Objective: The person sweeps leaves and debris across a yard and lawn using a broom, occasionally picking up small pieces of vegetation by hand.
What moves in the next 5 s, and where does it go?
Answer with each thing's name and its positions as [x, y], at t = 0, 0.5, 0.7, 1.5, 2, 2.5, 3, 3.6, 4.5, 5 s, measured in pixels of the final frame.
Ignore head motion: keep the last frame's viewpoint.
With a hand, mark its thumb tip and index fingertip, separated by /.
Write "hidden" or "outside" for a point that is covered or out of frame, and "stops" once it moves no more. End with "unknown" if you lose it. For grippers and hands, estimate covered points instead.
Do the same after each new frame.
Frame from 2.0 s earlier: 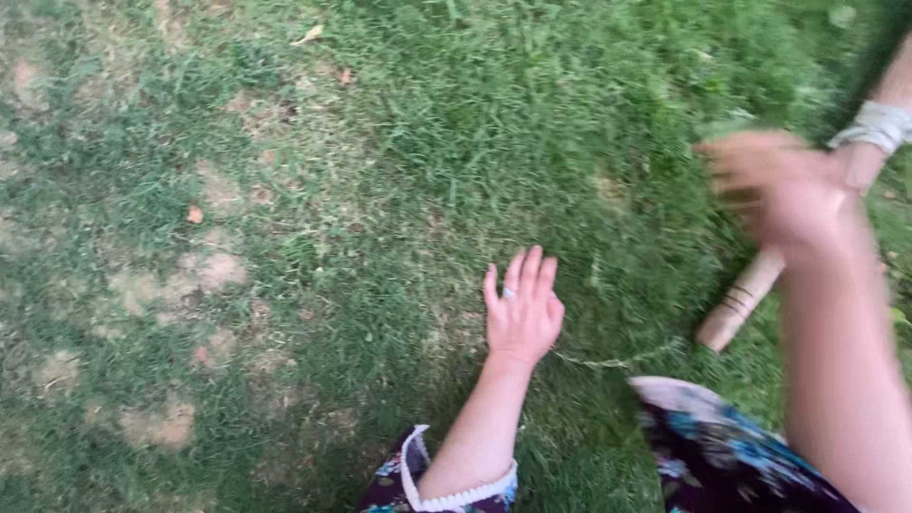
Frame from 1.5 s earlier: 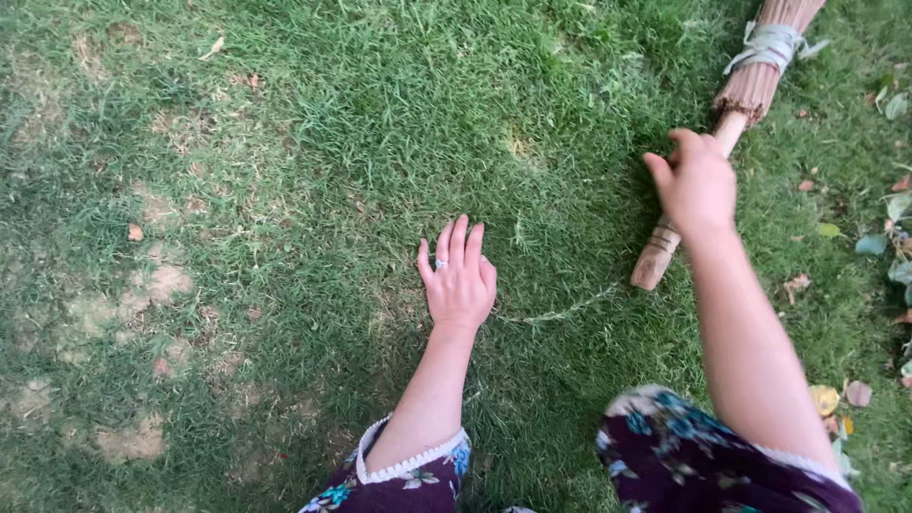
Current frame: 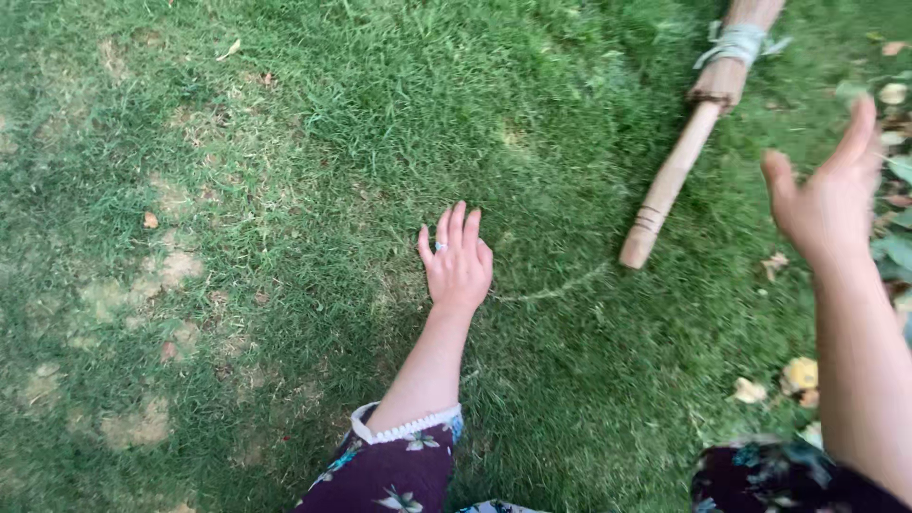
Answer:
straw broom with wooden handle: [735, 50] [734, 30] [346, 91] [283, 163] [537, 185] [37, 443] outside [169, 129] [49, 361] [68, 315]
left hand: [479, 244]/[473, 213] [413, 249]/[413, 254] [343, 269]/[352, 269] [328, 335]/[338, 307] [474, 350]/[470, 329] [229, 360]/[260, 329] [243, 319]/[265, 304] [194, 391]/[251, 333] [161, 459]/[174, 450] [174, 423]/[197, 415]
right hand: [744, 186]/[743, 169] [622, 156]/[623, 166] [386, 321]/[397, 308] [383, 376]/[390, 352] [401, 392]/[414, 355] [212, 472]/[217, 458] outside/[156, 491] [240, 427]/[231, 394] outside outside

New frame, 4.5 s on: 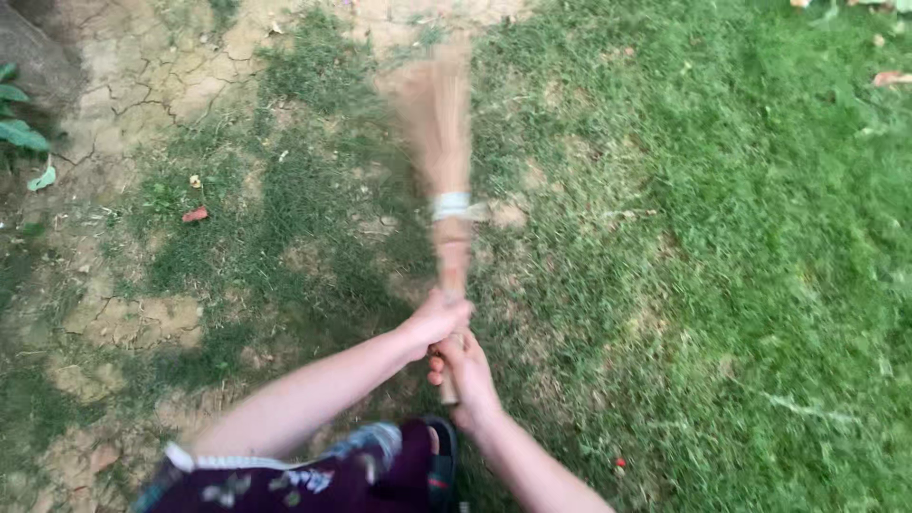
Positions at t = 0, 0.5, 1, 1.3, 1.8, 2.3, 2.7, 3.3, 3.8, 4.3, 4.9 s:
straw broom with wooden handle: [452, 208] [463, 192] [453, 203] [482, 199] [542, 221] [536, 214] [565, 231] [365, 250] [296, 160] [507, 183] [386, 138]
left hand: [462, 304]/[459, 307] [465, 292]/[464, 301] [473, 301]/[468, 284] [469, 329]/[465, 293] [490, 345]/[494, 313] [483, 340]/[485, 314] [481, 341]/[473, 307] [406, 353]/[401, 351] [350, 262]/[343, 257] [420, 296]/[429, 262] [405, 262]/[402, 240]
right hand: [432, 341]/[436, 338] [423, 329]/[428, 323] [442, 338]/[443, 334] [421, 359]/[440, 334] [434, 357]/[448, 338] [428, 357]/[437, 344] [433, 360]/[441, 351] [368, 388]/[373, 368] [330, 306]/[346, 271] [370, 309]/[415, 294] [359, 298]/[395, 266]

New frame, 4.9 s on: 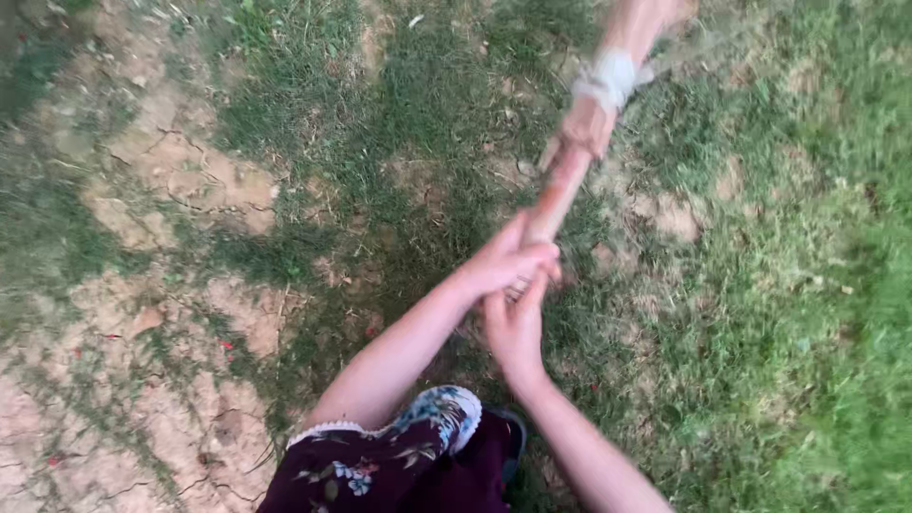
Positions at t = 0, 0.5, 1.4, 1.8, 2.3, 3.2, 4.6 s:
straw broom with wooden handle: [608, 81] [166, 13] [226, 95] [218, 119] [219, 115] [223, 116] [214, 101]
small green leafy weed: [256, 24] [256, 24] [256, 24] [256, 24] outside [268, 3] hidden
left hand: [555, 254]/[548, 214] [289, 156]/[266, 143] [333, 149]/[332, 161] [331, 153]/[329, 171] [330, 152]/[326, 169] [330, 151]/[326, 170] [343, 145]/[334, 155]
right hand: [493, 283]/[542, 255] [452, 65]/[450, 74] [343, 39]/[352, 33] [262, 37]/[279, 20] outside [283, 15]/[285, 16] [649, 51]/[641, 60]

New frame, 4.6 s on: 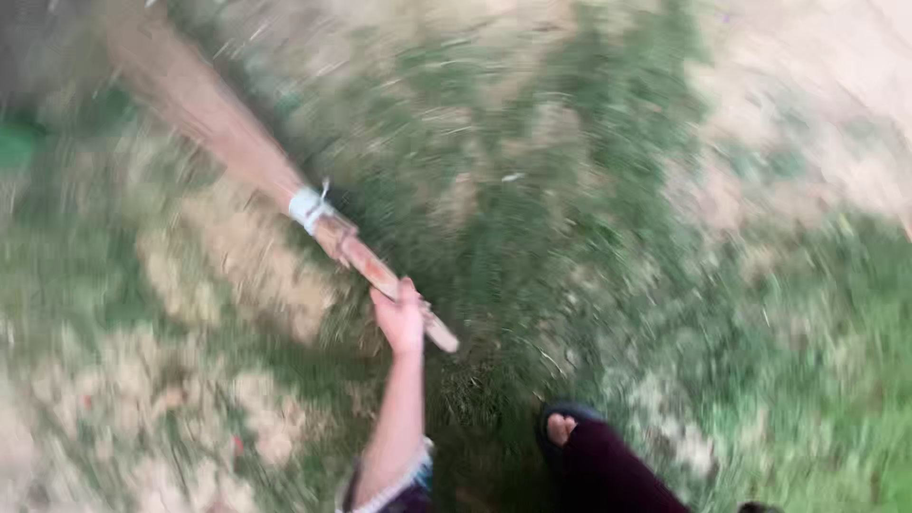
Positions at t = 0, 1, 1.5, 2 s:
straw broom with wooden handle: [309, 208] [898, 262] outside outside
left hand: [415, 280]/[403, 280] [804, 394]/[777, 342] outside outside
right hand: [740, 331]/[727, 321] [696, 386]/[695, 358] outside outside

